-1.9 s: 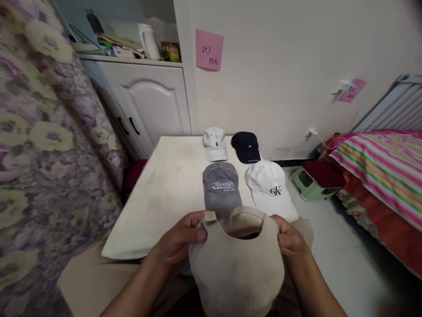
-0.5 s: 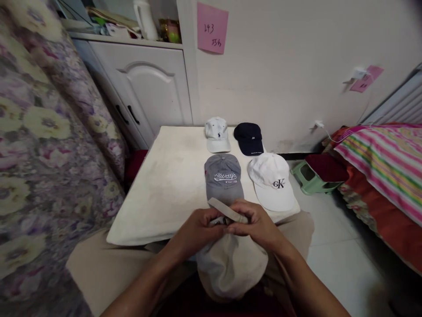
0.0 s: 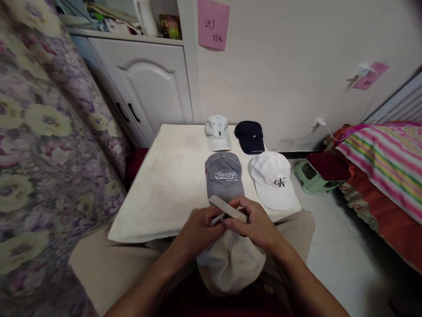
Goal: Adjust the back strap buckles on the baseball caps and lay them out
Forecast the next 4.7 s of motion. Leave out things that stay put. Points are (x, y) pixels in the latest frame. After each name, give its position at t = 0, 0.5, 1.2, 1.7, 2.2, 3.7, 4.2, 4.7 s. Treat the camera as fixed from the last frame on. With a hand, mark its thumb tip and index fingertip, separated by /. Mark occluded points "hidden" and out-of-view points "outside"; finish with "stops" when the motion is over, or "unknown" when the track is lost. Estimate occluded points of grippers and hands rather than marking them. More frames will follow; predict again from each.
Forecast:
beige baseball cap: (231, 257) (229, 257) (229, 250) (230, 255) (242, 290) (236, 215) (237, 198) (234, 197)
left hand: (230, 224)/(234, 219) (231, 221)/(235, 223) (222, 218)/(222, 225) (206, 221)/(212, 220) unknown
right hand: (225, 222)/(227, 215) (221, 225)/(226, 214) (244, 202)/(242, 205) (262, 191)/(254, 198) (332, 238)/(304, 253) (313, 196)/(299, 235) (312, 185)/(315, 225) (315, 184)/(311, 228)

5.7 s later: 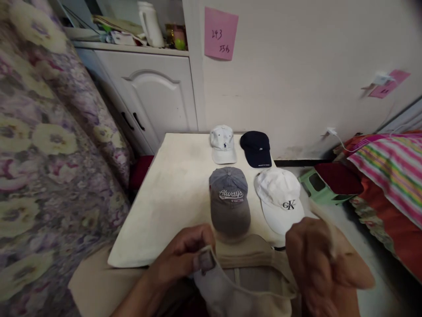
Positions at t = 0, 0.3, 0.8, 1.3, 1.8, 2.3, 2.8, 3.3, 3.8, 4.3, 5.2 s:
beige baseball cap: (247, 284) (244, 295) (246, 291) (250, 266) (247, 280) (249, 292) (250, 291) (238, 289) (237, 291) (239, 292) (238, 294)
left hand: (205, 261)/(206, 263) (221, 245)/(219, 248) (202, 289)/(206, 291) (207, 267)/(210, 272) (223, 250)/(216, 255) (233, 247)/(223, 253) (228, 253)/(225, 241) (220, 246)/(222, 248) (216, 241)/(216, 240) (217, 249)/(216, 243) (217, 253)/(220, 246)
right hand: (327, 257)/(312, 296) (276, 226)/(262, 237) (338, 284)/(320, 308) unknown

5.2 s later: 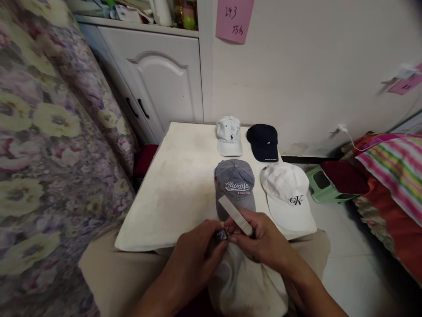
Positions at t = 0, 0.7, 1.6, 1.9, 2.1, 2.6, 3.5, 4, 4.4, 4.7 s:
beige baseball cap: (248, 282) (248, 281) (252, 277) (253, 268) (252, 262) (256, 265) (245, 275) (246, 275) (246, 280) (247, 280)
left hand: (226, 241)/(229, 234) (225, 238)/(228, 230) (221, 238)/(228, 228) (221, 235)/(228, 226) (219, 233)/(226, 224) (216, 234)/(223, 225) (216, 235)/(225, 228) (220, 233)/(225, 226) (223, 235)/(228, 227) (225, 237)/(230, 229)
right hand: (231, 239)/(228, 233) (229, 237)/(235, 234) (246, 211)/(242, 228) (244, 207)/(239, 219) (241, 209)/(236, 219) (258, 204)/(252, 214) (237, 222)/(241, 233) (232, 222)/(238, 232) (234, 229)/(239, 236) (235, 230)/(242, 236)

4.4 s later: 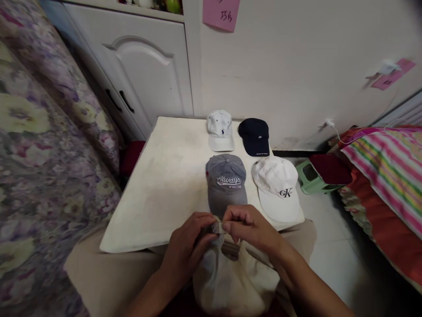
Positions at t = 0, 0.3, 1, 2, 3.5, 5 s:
beige baseball cap: (235, 276) (236, 276) (239, 273) (242, 275) (246, 262) (241, 276)
left hand: (212, 232)/(217, 224) (215, 234)/(220, 226) (218, 234)/(222, 227) (221, 235)/(224, 229) (220, 230)/(225, 226) (225, 233)/(228, 228)

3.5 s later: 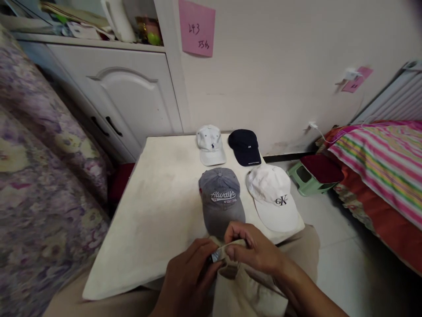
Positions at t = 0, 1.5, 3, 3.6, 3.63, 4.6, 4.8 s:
beige baseball cap: (247, 293) (243, 312) (244, 309) (239, 312) stops
left hand: (216, 258)/(221, 252) (222, 260)/(224, 253) (225, 264)/(226, 257) (216, 276)/(218, 241) (215, 279)/(217, 241) (209, 259)/(209, 262) (209, 263)/(213, 277)
right hand: (226, 255)/(230, 251) (226, 254)/(234, 259) (230, 251)/(236, 261) (226, 259)/(230, 260) (226, 257)/(230, 259) (223, 267)/(218, 252) (224, 269)/(219, 253)

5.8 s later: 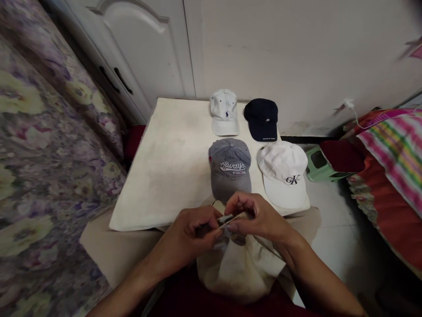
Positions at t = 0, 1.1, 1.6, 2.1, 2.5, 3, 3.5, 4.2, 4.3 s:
beige baseball cap: (239, 262) (236, 260) (234, 263) (238, 255) (241, 258) (249, 279) (263, 309) (258, 316) (258, 316)
left hand: (223, 231)/(217, 243) (219, 219)/(211, 223) (222, 217)/(220, 230) (211, 214)/(204, 223) (221, 221)/(211, 229) (233, 227)/(223, 241) (253, 248)/(234, 259) (242, 273)/(235, 270) (240, 278)/(233, 272)
right hand: (227, 231)/(227, 216) (229, 217)/(228, 206) (229, 219)/(226, 208) (257, 219)/(245, 205) (273, 228)/(263, 217) (285, 248)/(270, 228) (261, 275)/(259, 258) (255, 281)/(251, 262) (254, 282)/(250, 262)

